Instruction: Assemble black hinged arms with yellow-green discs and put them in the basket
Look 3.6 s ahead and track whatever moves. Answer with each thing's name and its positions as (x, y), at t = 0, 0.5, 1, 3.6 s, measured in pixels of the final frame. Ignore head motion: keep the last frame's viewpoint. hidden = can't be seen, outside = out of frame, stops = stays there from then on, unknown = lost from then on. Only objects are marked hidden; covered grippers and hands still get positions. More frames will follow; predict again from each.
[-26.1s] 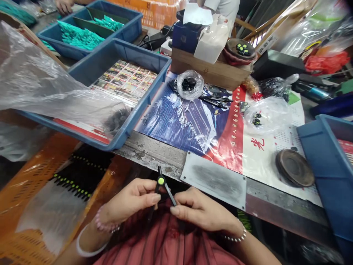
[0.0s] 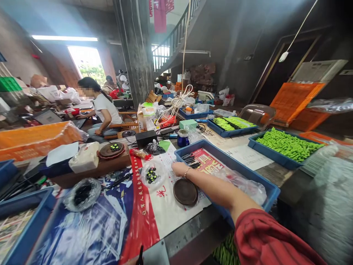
black plastic arm with narrow tip: hidden hidden (145, 244) (104, 260)

